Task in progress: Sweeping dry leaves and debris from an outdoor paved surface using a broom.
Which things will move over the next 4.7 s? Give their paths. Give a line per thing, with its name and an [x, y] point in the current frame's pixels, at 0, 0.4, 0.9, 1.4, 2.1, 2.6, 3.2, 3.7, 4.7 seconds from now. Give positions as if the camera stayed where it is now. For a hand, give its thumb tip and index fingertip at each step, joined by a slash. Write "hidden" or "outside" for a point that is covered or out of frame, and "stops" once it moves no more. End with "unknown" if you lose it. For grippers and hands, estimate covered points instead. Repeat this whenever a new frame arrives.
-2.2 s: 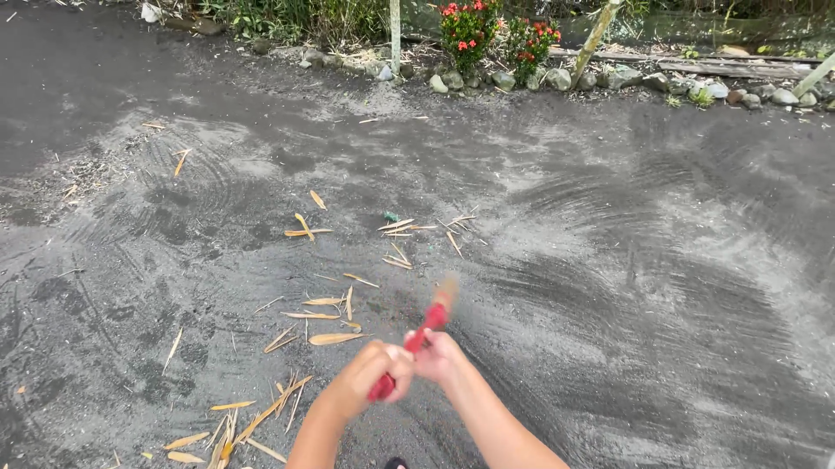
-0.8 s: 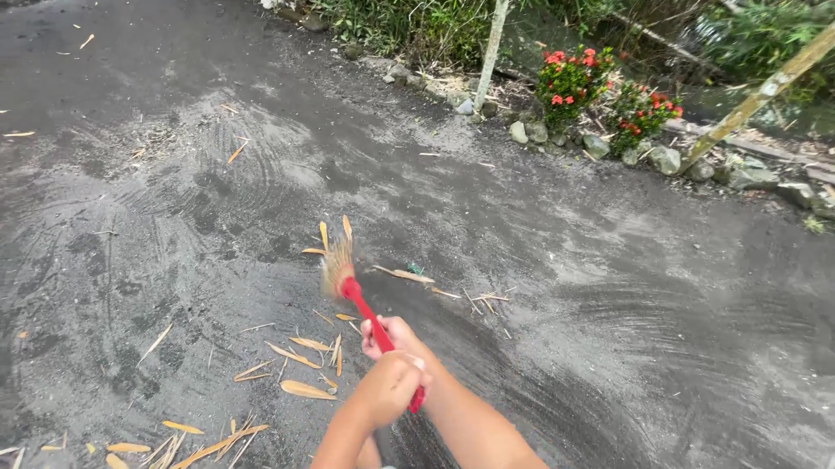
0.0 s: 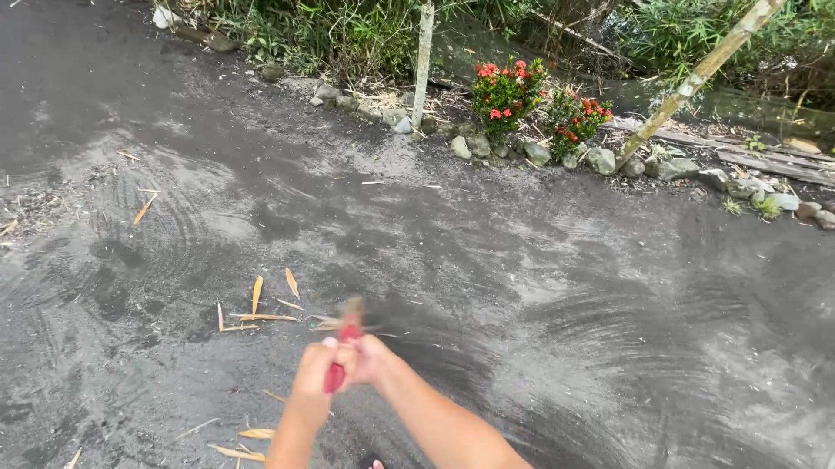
red-handled broom: [348, 336] [386, 282] [341, 286] [511, 273] [509, 190] [510, 185] [496, 111] [433, 79] [369, 47]
left hand: [344, 353]/[345, 388] [377, 299]/[374, 345] [403, 305]/[400, 331] [486, 241]/[494, 279] [575, 181]/[568, 212] [498, 138]/[504, 158] [491, 56]/[490, 84] [461, 32]/[465, 54] outside/[391, 16]
right hand: [345, 340]/[331, 349] [382, 294]/[374, 299] [343, 300]/[338, 308] [491, 281]/[487, 283] [495, 218]/[493, 225] [496, 209]/[488, 209] [484, 145]/[481, 146] [420, 120]/[417, 123] [369, 88]/[373, 88]

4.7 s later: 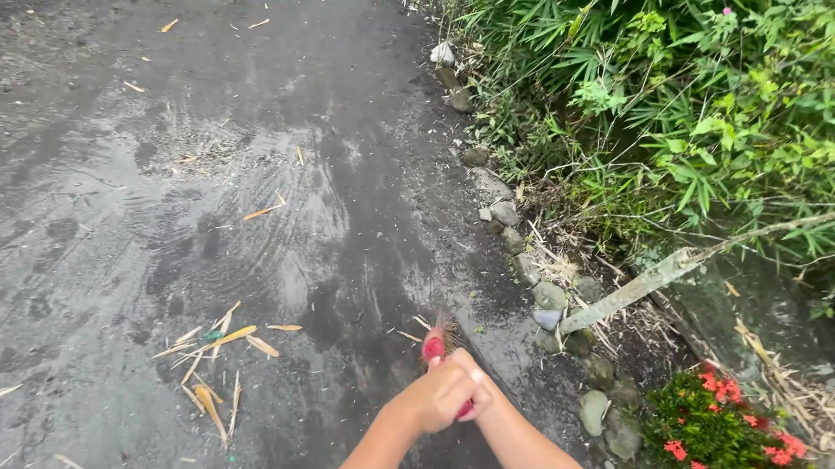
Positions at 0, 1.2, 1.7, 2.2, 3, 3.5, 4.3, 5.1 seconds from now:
red-handled broom: [438, 357] [223, 276] [271, 427] [269, 295] [187, 452] [9, 384] outside outside
left hand: [476, 383]/[451, 413] [269, 276]/[263, 266] [258, 425]/[262, 427] [263, 286]/[266, 282] [192, 419]/[196, 426] [50, 363]/[64, 362] [18, 411]/[28, 411] outside
right hand: [432, 361]/[434, 367] [271, 274]/[270, 284] [240, 249]/[290, 284] [257, 186]/[294, 210] [169, 316]/[217, 320] [62, 357]/[103, 341] outside outside

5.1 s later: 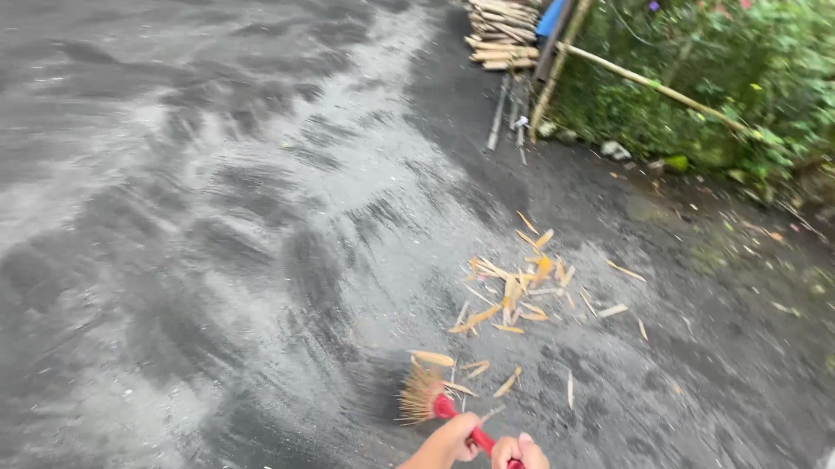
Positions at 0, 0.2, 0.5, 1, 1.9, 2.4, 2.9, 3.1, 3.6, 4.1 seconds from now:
red-handled broom: [457, 419] [523, 404] [505, 345] [536, 313] [545, 289] [551, 246] [588, 248] [618, 236] [539, 202] [630, 219]
left hand: [470, 426]/[472, 432] [526, 413]/[529, 422] [515, 360]/[512, 362] [540, 330]/[536, 338] [551, 321]/[546, 323] [551, 277]/[548, 279] [590, 277]/[588, 282] [616, 269]/[613, 272] [540, 239]/[538, 239] [630, 260]/[626, 261]
right hand: [523, 437]/outside [525, 443]/[526, 468] [596, 371]/[574, 402] [583, 319]/[553, 331] [570, 280]/[546, 291] [614, 232]/[595, 248] [625, 232]/[602, 238] [630, 197]/[605, 208] [593, 187]/[576, 194] [634, 182]/[615, 193]

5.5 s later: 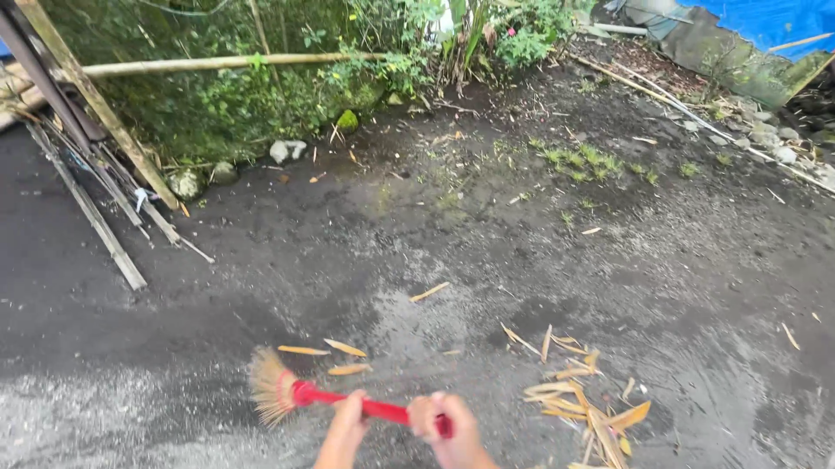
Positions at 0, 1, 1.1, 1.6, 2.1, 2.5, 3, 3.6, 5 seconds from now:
red-handled broom: [339, 400] [366, 316] [374, 311] [604, 311] [563, 342] [606, 296] [417, 200] [477, 143] [533, 105]
left hand: [368, 387]/[366, 390] [393, 330]/[389, 333] [401, 322]/[397, 325] [607, 337]/[602, 339] [577, 384]/[573, 386] [611, 332]/[608, 334] [428, 232]/[425, 235] [480, 180]/[477, 182] [534, 142]/[530, 143]
right hand: [444, 391]/[443, 432] [455, 316]/[442, 348] [465, 309]/[452, 336] [624, 308]/[607, 334] [666, 344]/[641, 364] [622, 292]/[602, 318] [483, 173]/[474, 193] [465, 113]/[456, 130] [582, 77]/[570, 86]

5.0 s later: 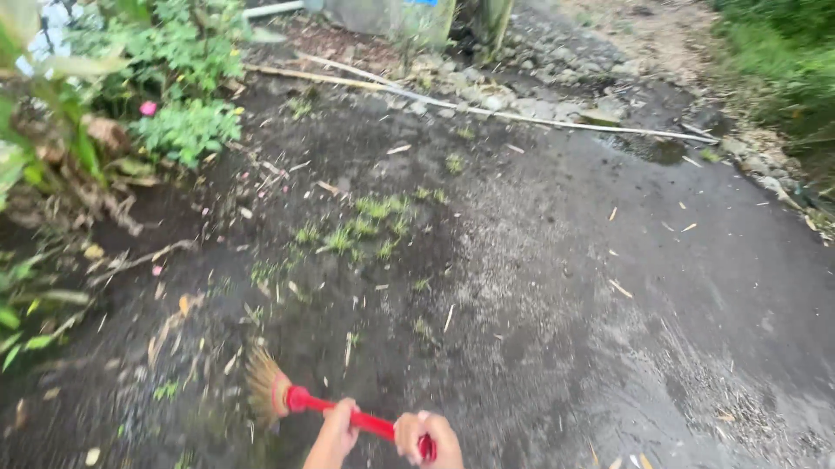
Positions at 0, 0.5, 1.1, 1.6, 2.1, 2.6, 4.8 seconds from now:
red-handled broom: [331, 410] [454, 335] [419, 282] [516, 256] [369, 158] [330, 125] [458, 59]
left hand: [358, 398]/[352, 402] [467, 373]/[463, 375] [438, 309]/[435, 310] [524, 285]/[523, 289] [380, 194]/[373, 197] [343, 160]/[341, 161] [459, 64]/[457, 66]
right hand: [434, 413]/[430, 455] [469, 364]/[470, 379] [485, 270]/[471, 291] [503, 231]/[494, 252] [418, 132]/[418, 156] [364, 85]/[363, 99] [441, 66]/[438, 69]

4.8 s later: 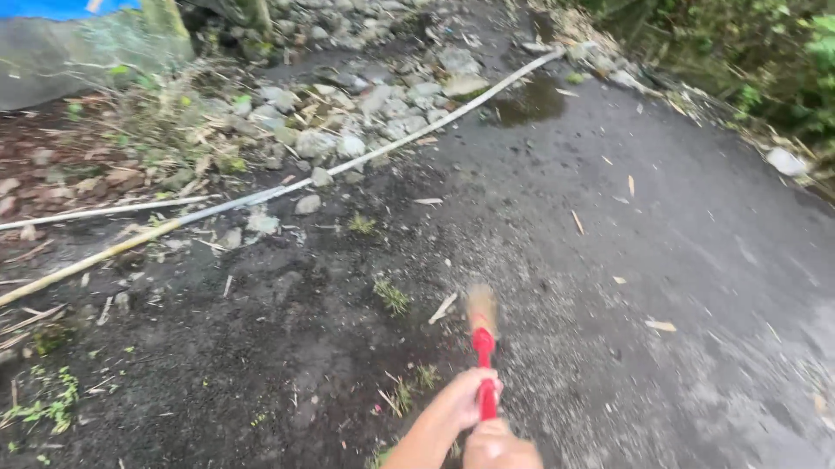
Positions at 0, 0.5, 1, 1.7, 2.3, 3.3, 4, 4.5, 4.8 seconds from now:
red-handled broom: [484, 361] [471, 435] [572, 367] [695, 374] [683, 425] [776, 405] [505, 247] [606, 167] [511, 146]
left hand: [493, 370]/[491, 376] [482, 430]/[479, 433] [566, 373]/[552, 369] [685, 389]/[671, 384] [681, 438]/[668, 434] [744, 418]/[732, 410] [500, 269]/[482, 268] [603, 202]/[602, 206] [510, 174]/[494, 179]
right hand: [497, 450]/[501, 468] [567, 462]/outside [703, 449]/outside outside outside outside [613, 222]/[608, 247] [631, 145]/[622, 168] [586, 119]/[581, 138]

